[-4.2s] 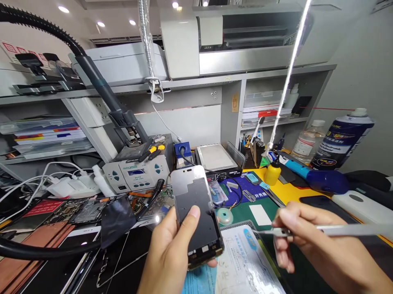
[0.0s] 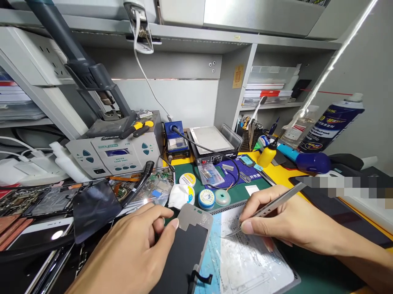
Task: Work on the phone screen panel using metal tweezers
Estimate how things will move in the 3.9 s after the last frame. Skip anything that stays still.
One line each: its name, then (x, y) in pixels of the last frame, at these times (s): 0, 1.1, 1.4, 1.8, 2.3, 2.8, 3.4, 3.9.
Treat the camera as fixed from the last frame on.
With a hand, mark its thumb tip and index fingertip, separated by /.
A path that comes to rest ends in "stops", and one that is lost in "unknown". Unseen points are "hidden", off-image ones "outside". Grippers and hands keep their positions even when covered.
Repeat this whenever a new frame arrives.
phone screen panel: (184, 255) (197, 264) (195, 269) (191, 264) (186, 258) (185, 251) (193, 259) (201, 218)
metal tweezers: (267, 210) (277, 190) (281, 187) (283, 188) (279, 233) (283, 239) (275, 214) (290, 211)
left hand: (178, 220)/(170, 228) (224, 211)/(226, 221) (223, 206)/(221, 220) (216, 213)/(216, 230) (178, 217)/(186, 214) (182, 239)/(198, 245) (214, 246)/(226, 256) (239, 266)/(232, 275)
right hand: (241, 240)/(247, 232) (248, 207)/(252, 206) (252, 206)/(254, 203) (253, 204)/(256, 203) (241, 259)/(238, 247) (239, 260)/(239, 253) (253, 244)/(253, 236) (266, 252)/(266, 241)

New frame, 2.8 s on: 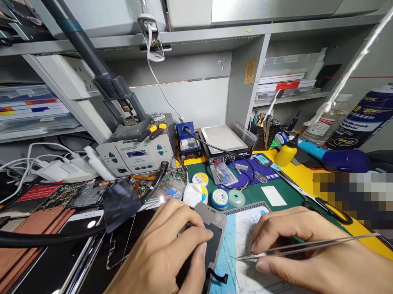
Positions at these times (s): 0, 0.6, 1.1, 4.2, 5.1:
phone screen panel: (200, 247) (208, 256) (215, 217) (257, 286) (257, 286)
metal tweezers: (307, 246) (296, 218) (314, 215) (347, 165) (265, 207)
left hand: (197, 236)/(212, 243) (228, 245)/(241, 257) (255, 268)/(248, 277) (229, 257)/(206, 271) (262, 238)/(246, 254)
right hand: (256, 262)/(256, 256) (270, 247)/(270, 239) (285, 257)/(286, 246) (302, 170)/(291, 210) (255, 242)/(272, 251)

